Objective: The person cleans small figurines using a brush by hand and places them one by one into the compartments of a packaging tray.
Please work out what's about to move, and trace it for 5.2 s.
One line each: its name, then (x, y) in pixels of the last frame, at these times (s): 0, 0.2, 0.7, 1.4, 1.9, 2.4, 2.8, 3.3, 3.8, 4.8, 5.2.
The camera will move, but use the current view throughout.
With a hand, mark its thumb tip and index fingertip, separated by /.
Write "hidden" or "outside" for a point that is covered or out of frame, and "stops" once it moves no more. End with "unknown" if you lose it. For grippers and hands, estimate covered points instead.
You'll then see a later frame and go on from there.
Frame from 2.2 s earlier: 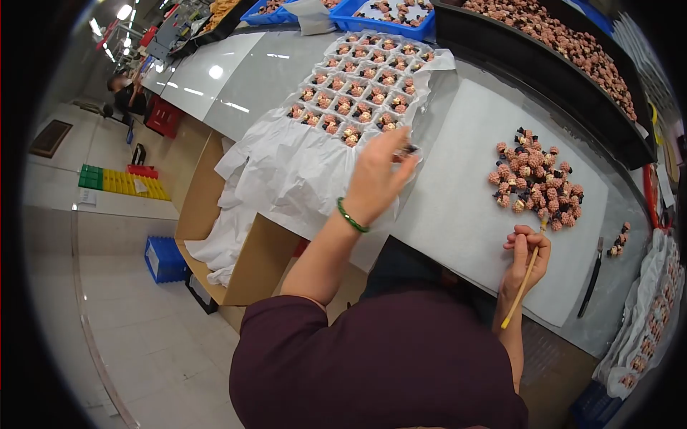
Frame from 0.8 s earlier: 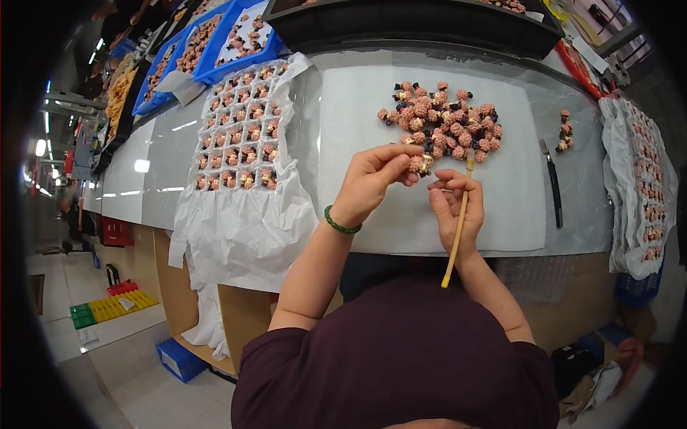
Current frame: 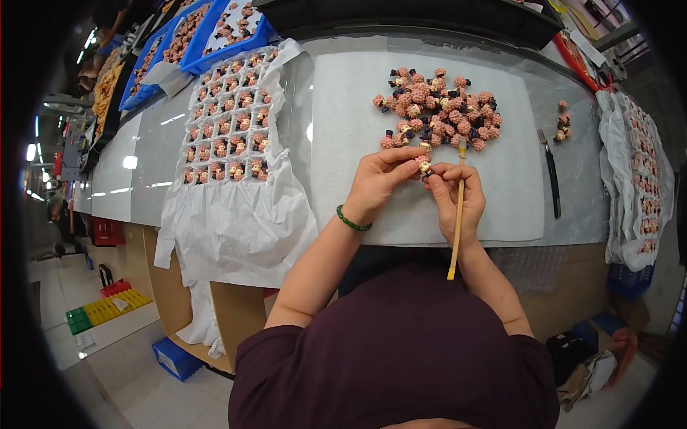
yellow-handled brush: (458, 214) (456, 216) (458, 215) (502, 153) (513, 174) (502, 220) (504, 197) (493, 168) stops
left hand: (417, 162)/(424, 150) (415, 164)/(422, 151) (418, 169)/(423, 148) (419, 171)/(428, 156) (420, 174)/(426, 159) (424, 176)/(428, 156) (422, 175)/(425, 155) (422, 178)/(425, 156) (428, 180)/(432, 161) (426, 180)/(428, 162) (427, 184)/(427, 167)
right hand: (433, 180)/(446, 174) (431, 184)/(449, 175) (433, 183)/(456, 175) (466, 153)/(451, 164) (470, 150)/(465, 152) (469, 187)/(469, 180) (502, 171)/(501, 159) (535, 169)/(536, 153) (555, 141)/(556, 128) (451, 173)/(452, 161) (447, 172)/(450, 161)

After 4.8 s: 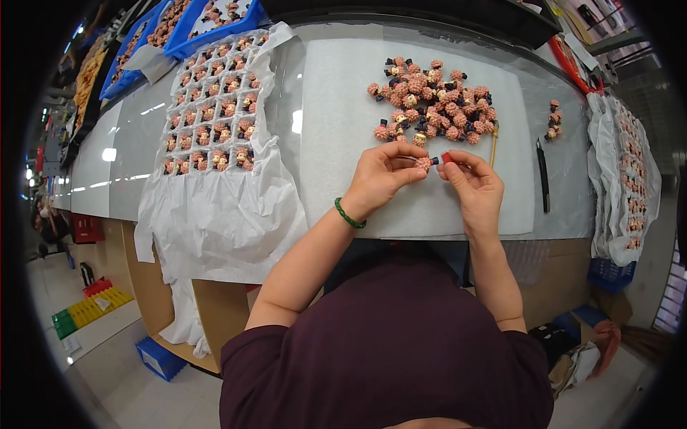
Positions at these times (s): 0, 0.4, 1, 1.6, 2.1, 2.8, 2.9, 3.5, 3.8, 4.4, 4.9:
small red block: (445, 158) (435, 163) (431, 165) (433, 164) (452, 173) (439, 168) (436, 168) (430, 169) (452, 171) (509, 156) (507, 157)
left hand: (423, 171)/(424, 153) (423, 176)/(423, 158) (422, 173)/(421, 158) (421, 169)/(421, 156) (420, 169)/(423, 153) (424, 176)/(426, 160) (424, 176)/(425, 161) (420, 168)/(423, 152) (418, 159)/(419, 146) stops
right hand: (450, 165)/(450, 153) (444, 164)/(447, 153) (438, 169)/(443, 156) (437, 170)/(443, 162) (457, 175)/(463, 169) (446, 169)/(452, 162) (444, 169)/(450, 162) (432, 174)/(439, 167) (457, 176)/(463, 171) (514, 156)/(516, 152) (512, 156)/(515, 151)

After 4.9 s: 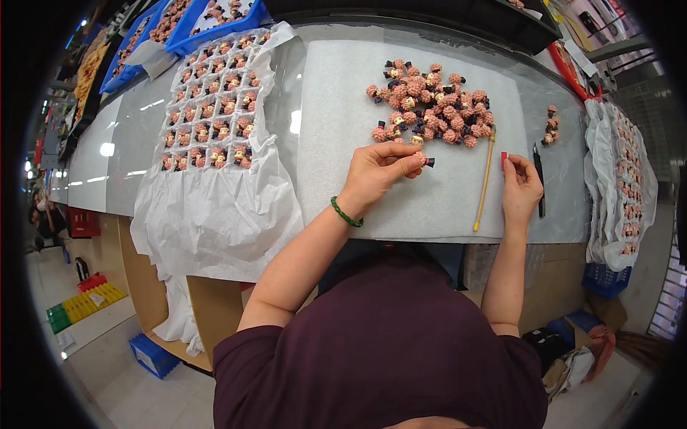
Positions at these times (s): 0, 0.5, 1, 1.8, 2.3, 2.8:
black craft knife: (540, 174) (540, 174) (538, 177) (514, 167) (462, 183) (471, 178)
right hand: (509, 160)/(512, 155) (508, 160)/(510, 155) (532, 165)/(538, 158) (518, 155)/(520, 140) (446, 168)/(449, 153) (441, 170)/(447, 155)

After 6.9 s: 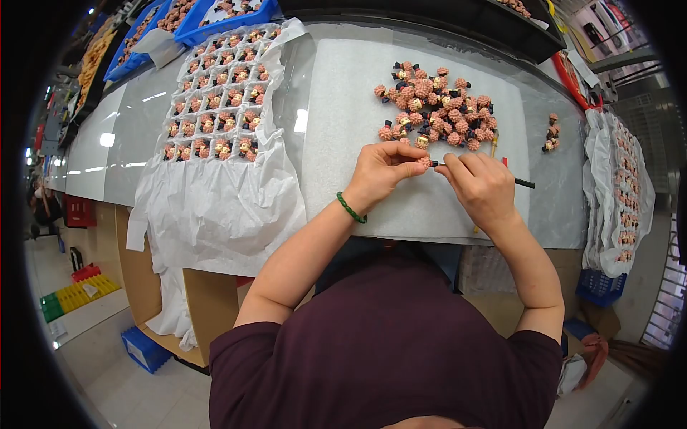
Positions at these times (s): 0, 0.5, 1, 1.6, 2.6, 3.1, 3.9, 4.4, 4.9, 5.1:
black craft knife: (488, 174) (489, 174) (488, 174) (489, 174) (550, 185) stops
pink and black figurine: (427, 163) hidden hidden (427, 162) (424, 152) (383, 142) hidden hidden (407, 158) (423, 153)
pink and black figurine: hidden hidden hidden hidden hidden (423, 120) (426, 151) (431, 153) (432, 158) (428, 169)
right hand: (446, 169)/(456, 162) (446, 170)/(454, 163) (445, 170)/(453, 163) (447, 169)/(454, 164) (543, 169)/(547, 159) (441, 144)/(429, 129) (432, 165)/(429, 152) (430, 172)/(441, 150) (435, 171)/(449, 148) (432, 171)/(438, 152)

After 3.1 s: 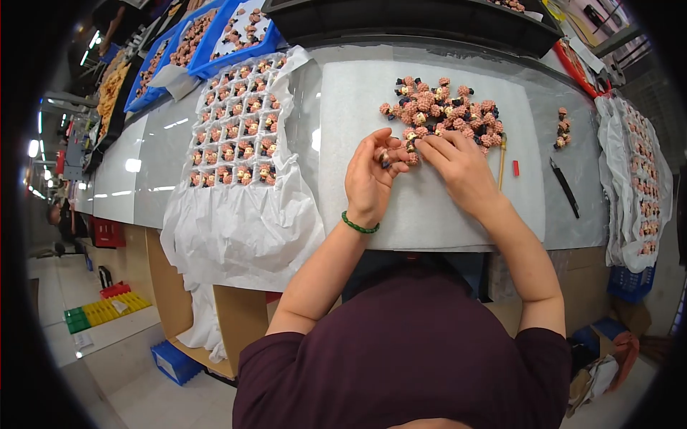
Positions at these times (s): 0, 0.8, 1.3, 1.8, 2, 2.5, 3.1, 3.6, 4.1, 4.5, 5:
pink and black figurine: (384, 160) hidden hidden (408, 174) (422, 168) (424, 187) (182, 201) (187, 201) (193, 200) stops
pink and black figurine: (420, 135) (427, 165) (431, 167) (432, 172) (429, 182) (435, 185) (184, 202) (188, 202) stops
pink and black figurine: hidden hidden hidden hidden hidden hidden (432, 161) (432, 161) (430, 168) (410, 175) (412, 179)
left hand: (374, 137)/(390, 129) (414, 156)/(429, 156) (419, 163)/(430, 156) (418, 165)/(424, 142) (426, 169)/(432, 147) (432, 191)/(432, 166) (185, 199)/(179, 192) (204, 199)/(190, 193) (356, 173)/(366, 165) (400, 174)/(408, 163) (404, 177)/(406, 168)
right hand: (445, 156)/(431, 142) (437, 177)/(434, 164) (436, 183)/(445, 161) (441, 183)/(452, 158) (438, 182)/(442, 163) (454, 178)/(446, 169) (440, 187)/(423, 176) (441, 183)/(433, 172) (428, 181)/(431, 161) (426, 190)/(426, 176) (420, 192)/(421, 180)

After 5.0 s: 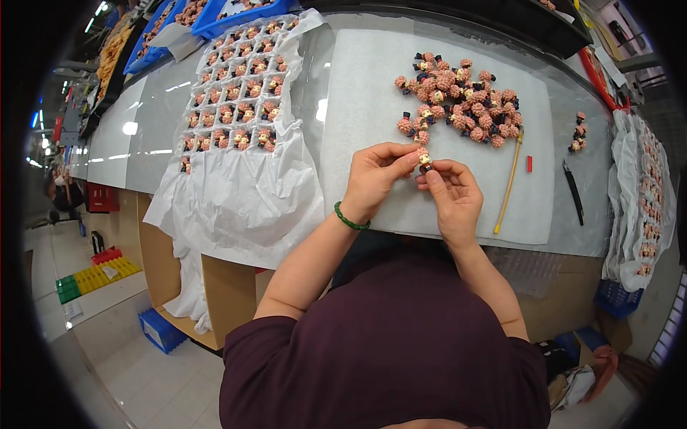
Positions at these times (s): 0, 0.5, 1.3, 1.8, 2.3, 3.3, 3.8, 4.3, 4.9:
pink and black figurine: (424, 160) (423, 163) (389, 149) (387, 158) (391, 159) (406, 155) (416, 169) (181, 169) (197, 165)
pink and black figurine: hidden hidden (420, 143) (413, 153) (418, 159) (426, 172) (422, 171) (184, 170) (198, 167)
left hand: (416, 156)/(419, 147) (416, 162)/(420, 149) (385, 133)/(398, 121) (410, 151)/(422, 145) (412, 152)/(420, 143) (415, 163)/(416, 133) (426, 178)/(428, 145) (193, 161)/(179, 152) (209, 166)/(201, 157)
right hand: (432, 175)/(433, 162) (428, 181)/(444, 162) (428, 145)/(430, 135) (437, 155)/(435, 141) (427, 173)/(434, 154) (434, 171)/(439, 153) (449, 163)/(442, 156) unknown

